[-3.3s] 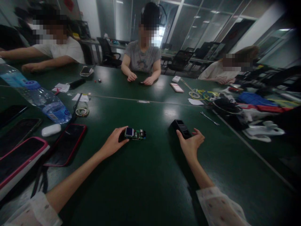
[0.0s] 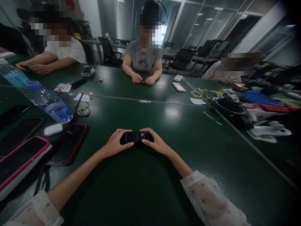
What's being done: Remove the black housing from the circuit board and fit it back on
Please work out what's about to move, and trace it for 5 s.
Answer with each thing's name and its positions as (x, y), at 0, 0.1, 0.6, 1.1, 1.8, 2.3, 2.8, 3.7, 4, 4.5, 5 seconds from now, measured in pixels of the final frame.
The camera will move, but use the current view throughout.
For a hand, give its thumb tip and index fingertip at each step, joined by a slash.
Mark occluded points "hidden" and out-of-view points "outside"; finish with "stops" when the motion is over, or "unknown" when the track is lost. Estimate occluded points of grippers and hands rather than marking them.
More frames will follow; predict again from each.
black plastic housing: (136, 137) (136, 137) (136, 139) (136, 139) (136, 139) (136, 138) (137, 134) (155, 123) (178, 125) (179, 128) (179, 128)
left hand: (132, 144)/(132, 131) (132, 144)/(132, 131) (132, 147)/(132, 132) (133, 148)/(133, 132) (130, 135)/(134, 133) (132, 142)/(131, 127) (131, 140)/(131, 127) (128, 140)/(130, 127) stops
right hand: (142, 141)/(141, 131) (142, 140)/(140, 131) (141, 142)/(139, 134) (141, 143)/(140, 134) (141, 143)/(139, 134) (140, 140)/(139, 133) (141, 137)/(141, 129) (156, 130)/(163, 123) (177, 131)/(186, 126) (177, 132)/(186, 130) (177, 132)/(186, 130)

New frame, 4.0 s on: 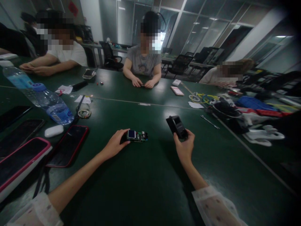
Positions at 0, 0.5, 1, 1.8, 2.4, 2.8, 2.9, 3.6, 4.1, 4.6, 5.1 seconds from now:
black plastic housing: (177, 127) (178, 131) (178, 131) (150, 130) (141, 134) (141, 133) (141, 133) (139, 137) (137, 141) (137, 141) (138, 137)
left hand: (129, 141)/(130, 130) (129, 141)/(131, 130) (129, 141)/(131, 130) (129, 141)/(131, 130) (129, 141)/(130, 130) (129, 141)/(130, 130) (129, 141)/(130, 130) (130, 139)/(130, 128) (133, 147)/(133, 132) (134, 146)/(134, 133) (132, 143)/(131, 127)
right hand: (176, 134)/(185, 129) (176, 135)/(185, 133) (176, 135)/(185, 133) (154, 138)/(157, 128) (147, 139)/(147, 128) (148, 139)/(146, 128) (148, 138)/(146, 127) (144, 144)/(143, 132) (143, 144)/(142, 133) (143, 144)/(142, 134) (143, 138)/(143, 135)

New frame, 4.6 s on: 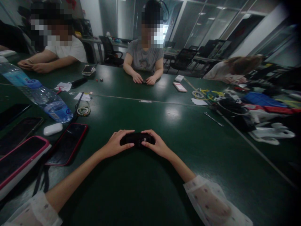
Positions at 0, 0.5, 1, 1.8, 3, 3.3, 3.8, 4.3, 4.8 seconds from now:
black plastic housing: (137, 139) (138, 135) (139, 131) (143, 128) (182, 128) (182, 128) (182, 126) (154, 126) (142, 129)
left hand: (133, 144)/(134, 131) (132, 142)/(131, 125) (129, 139)/(128, 127) (130, 140)/(130, 130) stops
right hand: (143, 143)/(142, 133) (143, 137)/(143, 133) (142, 137)/(144, 126) (146, 134)/(149, 124) (185, 129)/(198, 128) (179, 130)/(193, 127) (180, 131)/(188, 128) (155, 135)/(158, 125) (147, 135)/(146, 123)

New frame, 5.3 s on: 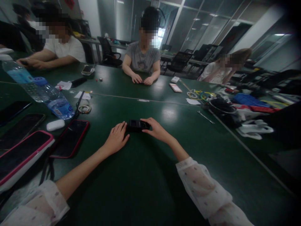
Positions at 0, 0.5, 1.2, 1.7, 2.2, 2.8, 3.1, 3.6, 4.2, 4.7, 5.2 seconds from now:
black plastic housing: (139, 126) (140, 126) (140, 126) (141, 126) (140, 126) (141, 126) (141, 126) (141, 126) (142, 124) (144, 121) (154, 118)
right hand: (144, 130)/(141, 119) (145, 131)/(146, 119) (145, 131)/(145, 121) (145, 131)/(145, 121) (145, 131)/(145, 121) (145, 131)/(146, 122) (145, 131)/(146, 122) (145, 131)/(146, 121) (146, 131)/(147, 121) (148, 128)/(150, 120) (156, 125)/(161, 119)

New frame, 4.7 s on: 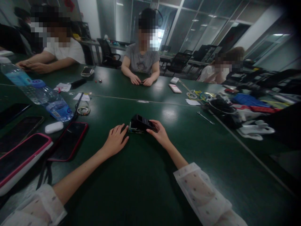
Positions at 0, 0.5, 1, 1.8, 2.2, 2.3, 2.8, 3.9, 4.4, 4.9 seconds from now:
black plastic housing: (143, 123) (154, 120) (166, 122) (167, 122) (167, 122) (167, 122) (165, 122) (142, 124) (141, 126) (141, 126)
right hand: (147, 130)/(150, 121) (155, 127)/(160, 120) (165, 126)/(174, 123) (166, 126)/(174, 121) (166, 127)/(173, 122) (166, 127)/(173, 122) (166, 127)/(172, 121) (149, 129)/(148, 119) (146, 131)/(144, 121) (145, 132)/(146, 120)

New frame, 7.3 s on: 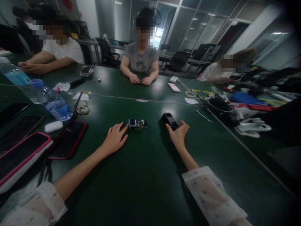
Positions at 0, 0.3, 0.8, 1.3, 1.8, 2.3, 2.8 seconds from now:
black plastic housing: (170, 121) (170, 121) (170, 121) (154, 119) (141, 122) (137, 123) (137, 123)
right hand: (168, 125)/(180, 121) (168, 125)/(177, 122) (170, 126)/(177, 123) (157, 125)/(160, 119) (147, 126)/(147, 117) (142, 128)/(140, 119) (140, 129)/(141, 119)

